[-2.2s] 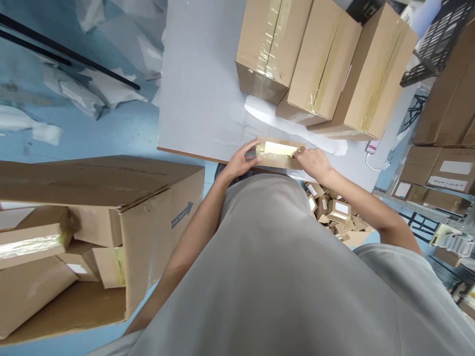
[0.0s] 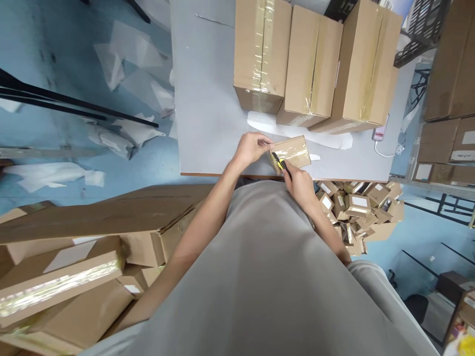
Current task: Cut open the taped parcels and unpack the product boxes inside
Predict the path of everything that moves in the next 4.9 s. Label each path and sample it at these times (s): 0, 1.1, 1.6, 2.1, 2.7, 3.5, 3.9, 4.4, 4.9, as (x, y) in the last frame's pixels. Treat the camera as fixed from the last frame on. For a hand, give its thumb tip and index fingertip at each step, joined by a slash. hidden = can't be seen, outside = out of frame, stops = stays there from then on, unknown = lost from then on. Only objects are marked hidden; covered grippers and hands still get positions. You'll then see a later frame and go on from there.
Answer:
yellow and black utility knife: (281, 164) (278, 176) (279, 171) (280, 178) (312, 156) (285, 168) (283, 167) (278, 168) (277, 168)
left hand: (273, 147)/(273, 145) (271, 148)/(274, 147) (269, 147)/(272, 145) (268, 145)/(270, 144) (271, 158)/(268, 144) (270, 148)/(269, 144) stops
right hand: (285, 171)/(282, 160) (283, 185)/(282, 176) (283, 173)/(281, 164) (285, 186)/(279, 181) (310, 160)/(310, 152) (287, 174)/(283, 164) (284, 172)/(279, 165) stops

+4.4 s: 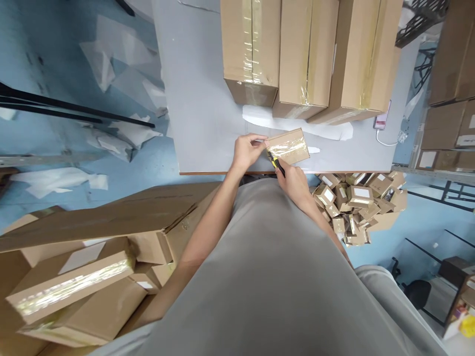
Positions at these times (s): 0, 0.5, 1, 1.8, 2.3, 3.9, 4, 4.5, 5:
small taped cardboard parcel: (287, 147) (288, 148) (288, 151) (286, 152) (287, 148) (272, 153) (265, 153) (255, 142) (256, 145)
yellow and black utility knife: (276, 163) (275, 163) (275, 160) (319, 150) (315, 157) (318, 145) (317, 155) stops
left hand: (268, 143)/(269, 140) (267, 144)/(269, 141) (268, 145)/(269, 142) (269, 154)/(267, 137) (295, 156)/(301, 149) (260, 161)/(260, 147) (246, 162)/(246, 149) (233, 142)/(230, 143) (237, 155)/(236, 150)
right hand: (279, 170)/(276, 162) (279, 168)/(277, 163) (279, 169)/(276, 165) (311, 153)/(311, 149) (309, 162)/(309, 150) (308, 150)/(311, 146) (292, 145)/(288, 145) (280, 144)/(278, 143) unknown

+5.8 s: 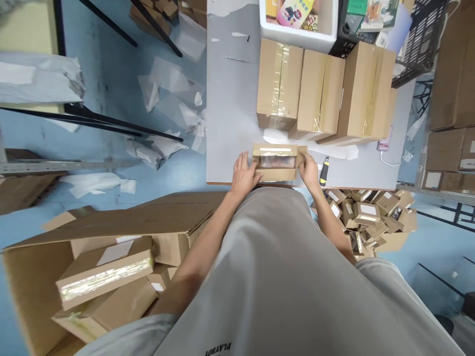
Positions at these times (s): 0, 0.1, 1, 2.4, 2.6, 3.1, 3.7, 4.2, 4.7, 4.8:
white foam wrapping sheet: (277, 161) (277, 161) (281, 156) (271, 158) (269, 159) (286, 142) (275, 139) (290, 138) (325, 121) (330, 130)
pink product box with rainbow picture: hidden hidden hidden hidden hidden hidden (273, 136) (274, 145) (285, 144) (290, 150)
left hand: (262, 172)/(259, 164) (266, 167)/(266, 163) (288, 164)/(285, 155) (261, 158)/(263, 157) (264, 159)/(267, 158) (253, 144)/(264, 151) (270, 154)/(268, 143) (265, 150)/(265, 143) (292, 154)/(283, 144) (292, 153)/(288, 149)
right hand: (303, 163)/(299, 151) (304, 162)/(299, 154) (300, 163)/(295, 155) (270, 159)/(276, 163) (274, 158)/(275, 158) (294, 171)/(292, 166) (286, 153)/(291, 141) (317, 145)/(319, 139) (286, 166)/(281, 158) (285, 169)/(284, 160)

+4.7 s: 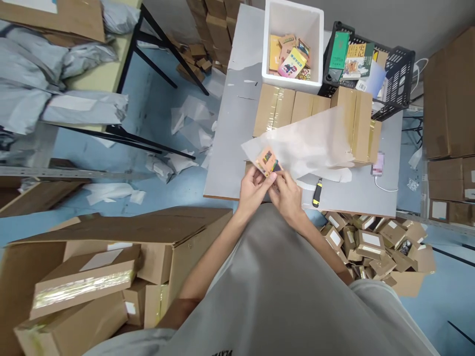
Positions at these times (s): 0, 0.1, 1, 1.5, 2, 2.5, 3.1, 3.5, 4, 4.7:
white foam wrapping sheet: (303, 144) (308, 152) (263, 168) (277, 167) stops
pink product box with rainbow picture: (268, 163) (273, 168) (289, 181) (263, 178) (245, 184) (233, 188) (241, 199) (220, 212) (237, 209) (252, 184)
left hand: (271, 171)/(267, 163) (271, 170)/(272, 168) (238, 159)/(230, 154) (247, 185)/(252, 178) (236, 195)/(233, 177) (217, 197)/(229, 187) (227, 204)/(235, 187) (213, 226)/(226, 213) (226, 215)/(234, 203) (240, 196)/(243, 186)
right hand: (268, 182)/(266, 175) (267, 185)/(268, 177) (296, 178)/(295, 175) (267, 177)/(277, 166) (244, 189)/(250, 186) (245, 199)/(254, 184) (237, 209)/(245, 200) (231, 227)/(242, 207) (238, 218)/(241, 211) (247, 191)/(251, 186)

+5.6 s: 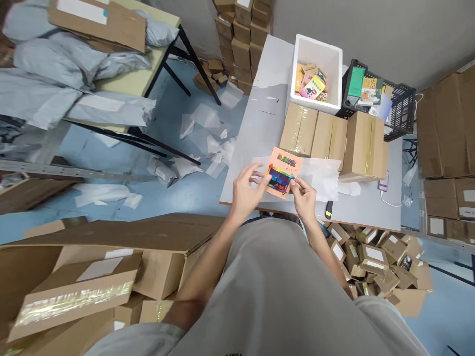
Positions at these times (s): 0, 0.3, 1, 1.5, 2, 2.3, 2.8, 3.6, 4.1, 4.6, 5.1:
white foam wrapping sheet: (309, 175) (309, 175) (309, 175) (309, 175) (309, 175) (309, 175) (309, 175) (309, 175) (309, 175) (291, 182) (293, 180)
pink product box with rainbow picture: (281, 174) (281, 173) (275, 170) (264, 173) (278, 179) (280, 182) (285, 179) (286, 179) (300, 133) (323, 85) (323, 85)
left hand: (275, 177)/(271, 169) (268, 178)/(269, 176) (261, 176)/(260, 169) (273, 177)/(276, 170) (263, 182)/(264, 185) (264, 185)/(260, 183) (272, 190)/(273, 182) (290, 197)/(292, 186) (296, 130)/(295, 127) unknown
right hand: (290, 180)/(285, 177) (291, 181)/(286, 180) (286, 181)/(282, 178) (269, 199)/(258, 191) (292, 185)/(288, 183) (294, 191)/(290, 186) (302, 187)/(300, 182) (285, 186)/(279, 191) (317, 142)/(318, 135) (334, 186)/(335, 188) (334, 178)/(333, 180)

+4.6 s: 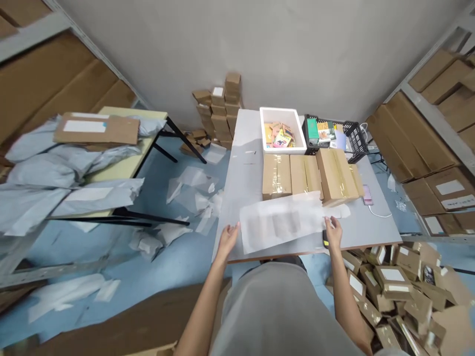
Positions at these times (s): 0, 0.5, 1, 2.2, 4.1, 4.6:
small taped cardboard parcel: (281, 224) (281, 224) (281, 224) (281, 224) (279, 228) (361, 248)
white foam wrapping sheet: (282, 222) (279, 226) (275, 232) (279, 255) (284, 236) (384, 256)
right hand: (322, 214)/(325, 216) (316, 210)/(317, 210) (260, 254)/(260, 243) (287, 241)/(277, 237) (305, 223)/(296, 227) (397, 252)/(378, 243)

